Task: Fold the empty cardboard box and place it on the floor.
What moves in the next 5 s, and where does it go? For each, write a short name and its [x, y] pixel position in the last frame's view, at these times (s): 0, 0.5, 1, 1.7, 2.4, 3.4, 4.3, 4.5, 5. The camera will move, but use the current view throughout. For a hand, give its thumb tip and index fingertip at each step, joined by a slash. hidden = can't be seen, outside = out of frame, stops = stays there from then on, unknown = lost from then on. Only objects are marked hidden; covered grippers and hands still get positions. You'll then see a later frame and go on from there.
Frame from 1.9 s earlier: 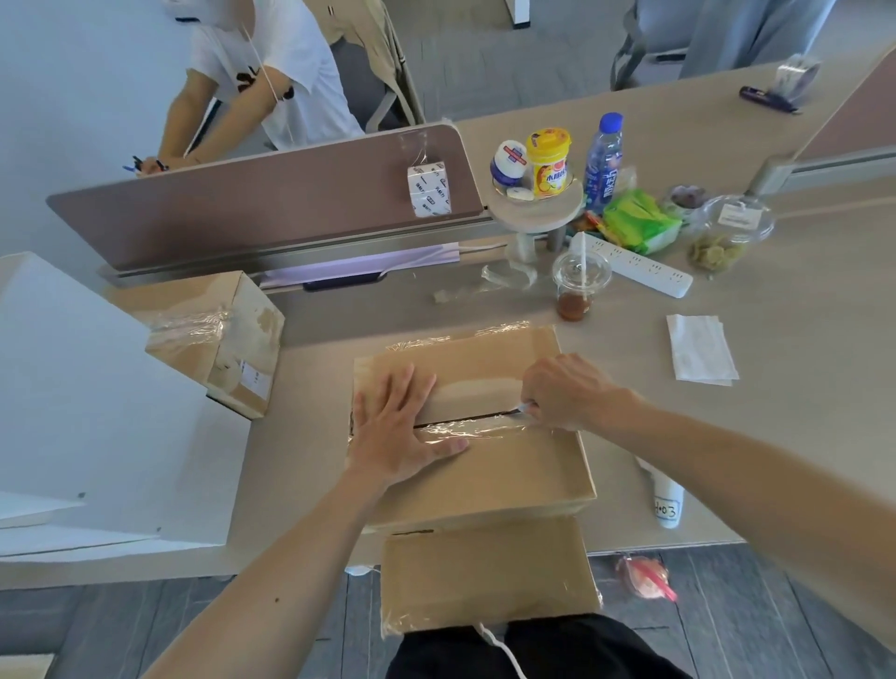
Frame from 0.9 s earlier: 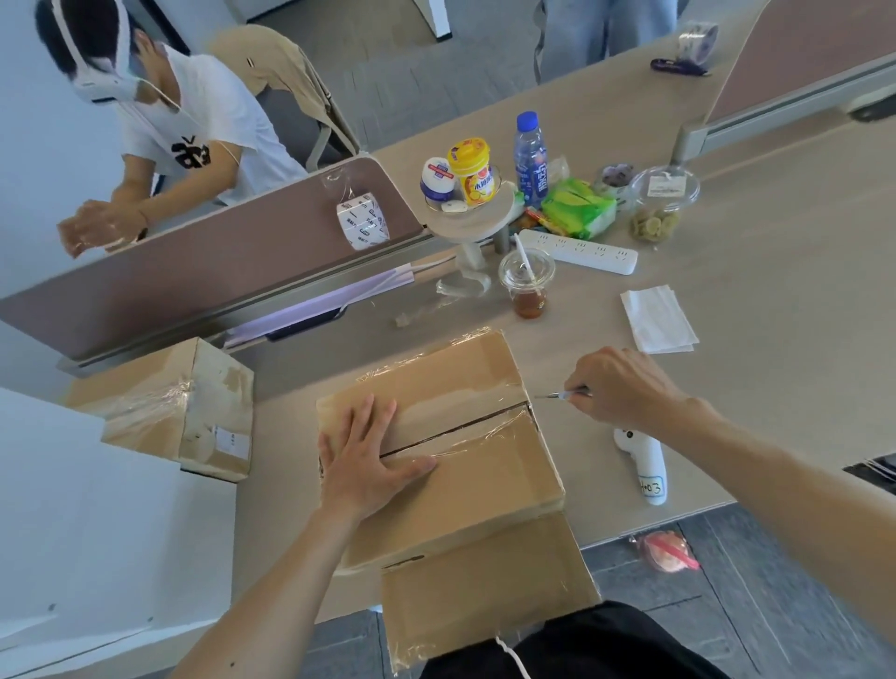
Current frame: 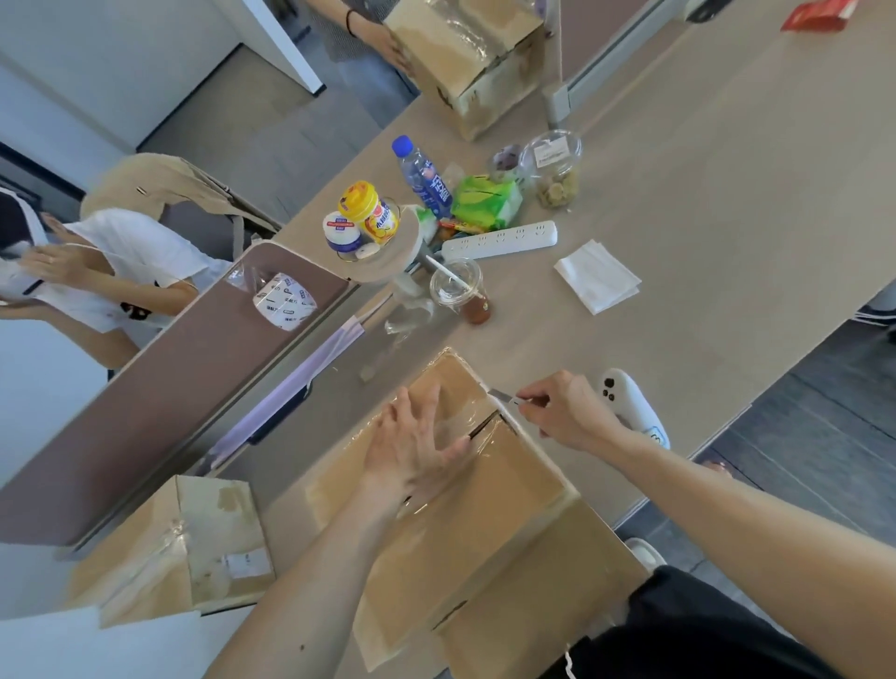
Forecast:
white utility knife: [524, 400] [520, 401] [517, 402] [529, 416] [544, 416] [527, 415] [532, 437] [540, 438] [499, 429]
left hand: [469, 435]/[430, 384] [462, 431]/[428, 381] [465, 432]/[429, 382] [469, 434]/[429, 382] [468, 430]/[427, 381] [471, 432]/[428, 386] [470, 434]/[430, 384] [471, 435]/[431, 382] [441, 436]/[429, 427]
right hand: [535, 406]/[546, 413] [535, 406]/[546, 416] [532, 406]/[549, 407] [549, 422]/[559, 413] [564, 418]/[575, 416] [547, 416]/[555, 429] [564, 435]/[564, 446] [572, 440]/[574, 447] [503, 431]/[494, 438]

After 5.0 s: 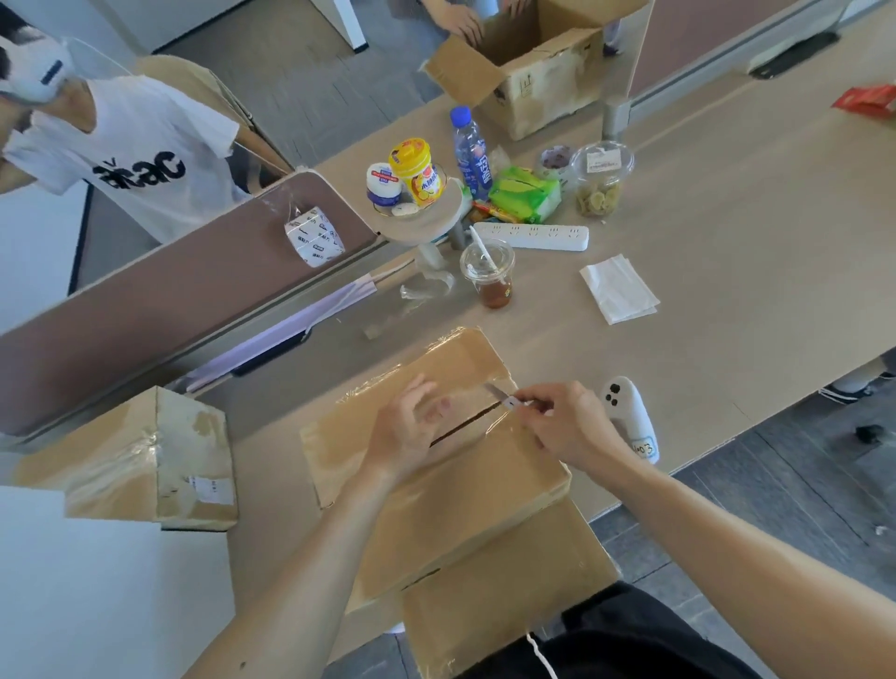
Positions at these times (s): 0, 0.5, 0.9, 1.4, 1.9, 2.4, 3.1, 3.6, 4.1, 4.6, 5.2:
white utility knife: [515, 402] [348, 485] [246, 557] [254, 545] [245, 546] [256, 545] [261, 561] [263, 573] [265, 584] [269, 582] [277, 580]
left hand: [455, 398]/[438, 391] [356, 453]/[381, 474] [274, 505]/[289, 526] [285, 519]/[303, 539] [289, 517]/[284, 554] [295, 519]/[283, 559] [299, 537]/[290, 568] [299, 551]/[287, 595] [299, 554]/[303, 597] [303, 556]/[311, 595] [311, 556]/[315, 601]
right hand: [519, 404]/[508, 409] [359, 445]/[357, 428] [351, 479]/[350, 446] [365, 499]/[363, 452] [364, 498]/[364, 451] [368, 494]/[369, 450] stops

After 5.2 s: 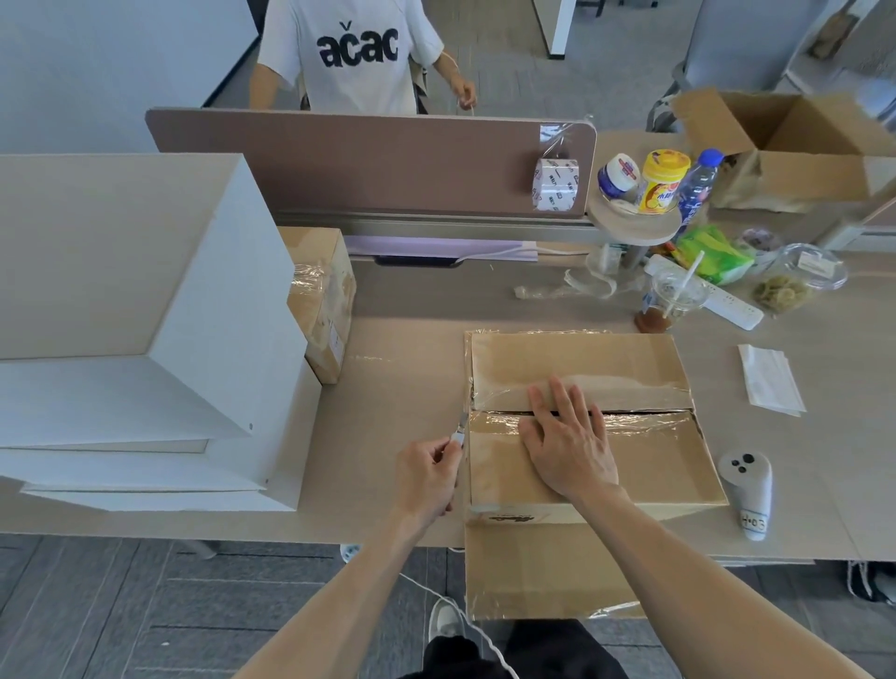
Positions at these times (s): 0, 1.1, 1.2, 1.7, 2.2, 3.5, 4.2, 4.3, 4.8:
white utility knife: [455, 441] [453, 442] [454, 444] [453, 462] [389, 490] [381, 505] stops
left hand: [455, 442]/[444, 481] [454, 440]/[442, 482] [455, 443]/[441, 486] [450, 461]/[438, 504] [394, 464]/[396, 487] [528, 401]/[540, 340] stops
right hand: [529, 418]/[534, 385] [528, 418]/[535, 385] [529, 418]/[534, 385] [533, 416]/[536, 386] [536, 416]/[536, 385] [562, 428]/[572, 414] [559, 438]/[596, 418] stops

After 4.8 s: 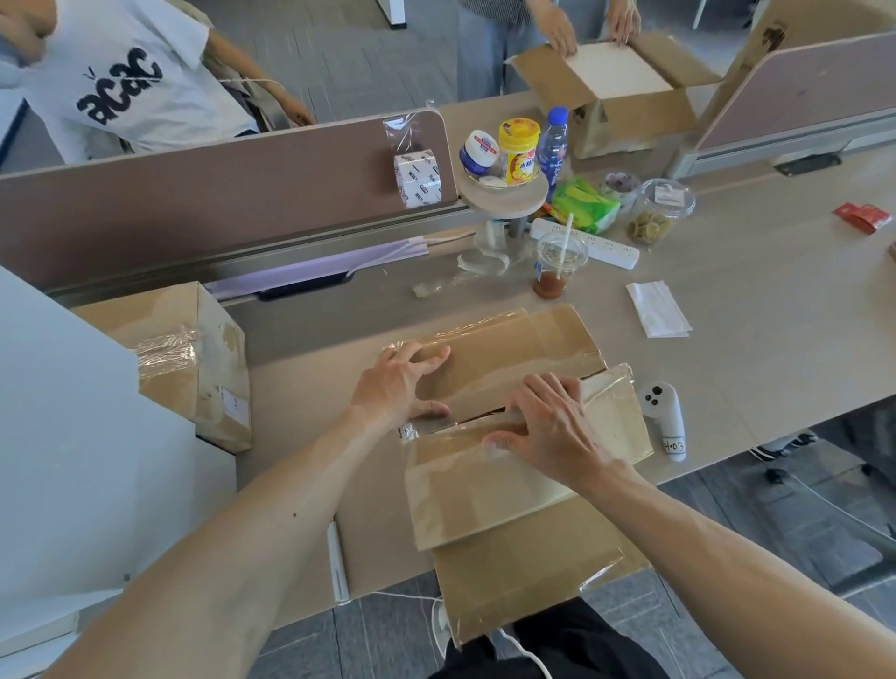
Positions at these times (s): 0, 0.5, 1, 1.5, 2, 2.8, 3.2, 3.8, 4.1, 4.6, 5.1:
brown cardboard box: [515, 434] [518, 423] [534, 437] [516, 404] [522, 407] [531, 399] [548, 398] [531, 402] [533, 397] [531, 397] [513, 367]
left hand: [452, 412]/[444, 348] [458, 404]/[437, 337] [463, 385]/[439, 353] [411, 282]/[397, 287] [481, 354]/[427, 315] [452, 382]/[451, 359] [412, 384]/[416, 335] [440, 403]/[412, 287] [473, 405]/[398, 322] [468, 330]/[474, 343] [531, 245]/[515, 264]
right hand: [484, 440]/[519, 416] [543, 466]/[586, 449] [572, 509]/[587, 478] [557, 445]/[563, 394] [537, 404]/[524, 352] [577, 377]/[545, 346] [621, 323]/[579, 296] [652, 243]/[619, 224] [612, 229]/[601, 217] [584, 230]/[576, 195] [518, 179]/[526, 150]

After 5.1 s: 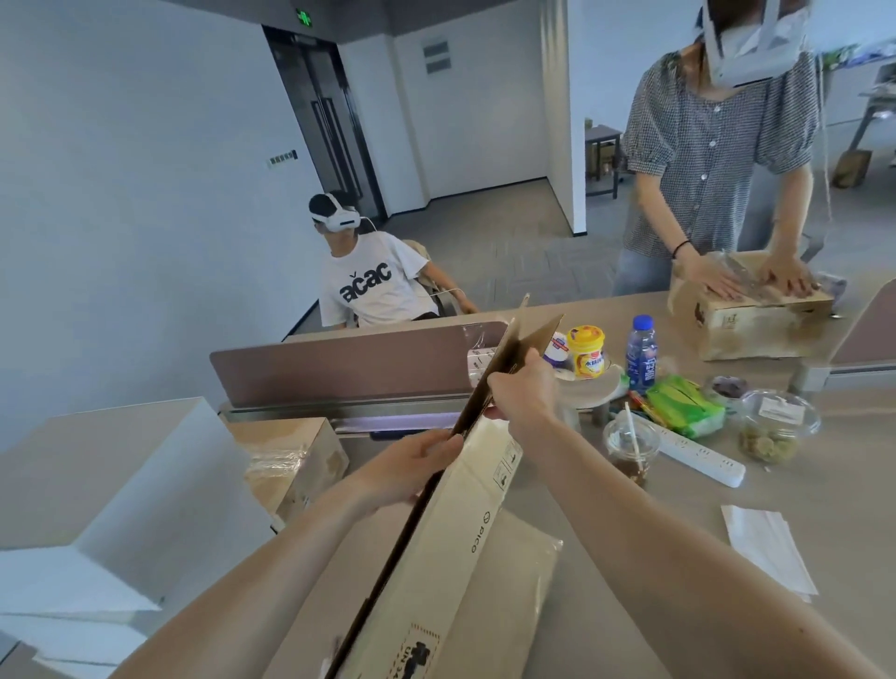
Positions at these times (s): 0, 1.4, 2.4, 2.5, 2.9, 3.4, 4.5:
brown cardboard box: [448, 539] [205, 255] hidden hidden hidden outside outside
left hand: [466, 437]/[469, 450] [31, 194]/[40, 171] unknown
right hand: [494, 384]/[506, 364] [397, 237]/[440, 241] outside outside outside outside outside

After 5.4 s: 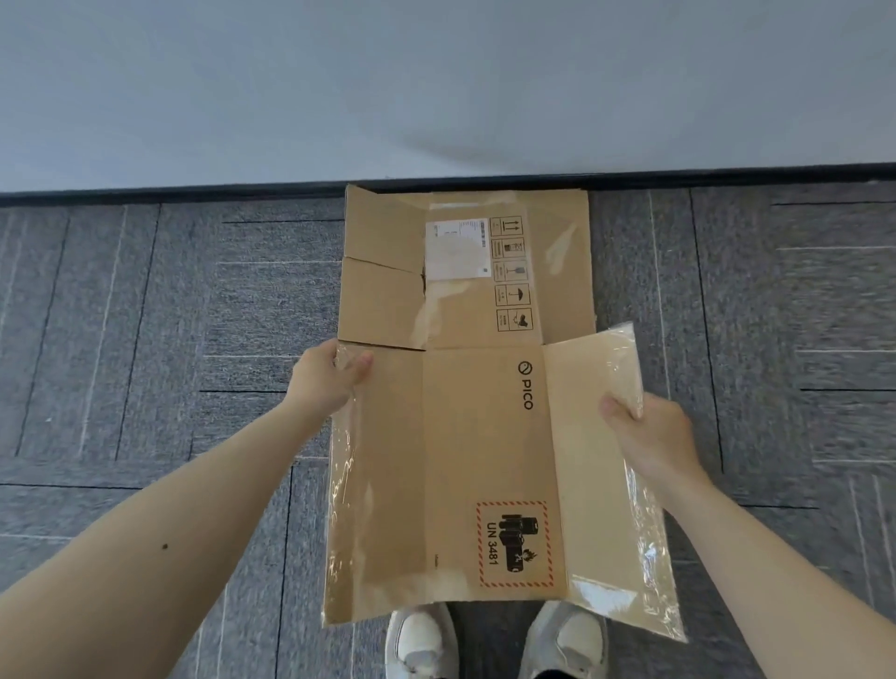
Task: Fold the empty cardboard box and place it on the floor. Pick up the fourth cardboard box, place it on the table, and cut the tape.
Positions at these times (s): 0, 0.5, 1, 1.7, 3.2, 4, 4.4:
brown cardboard box: [483, 406] [473, 362] [478, 357] hidden hidden hidden hidden
left hand: [370, 353]/[360, 357] [380, 319]/[366, 322] [382, 328]/[353, 306] unknown
right hand: [600, 399]/[609, 425] [575, 367]/[591, 388] [585, 351]/[607, 367] unknown

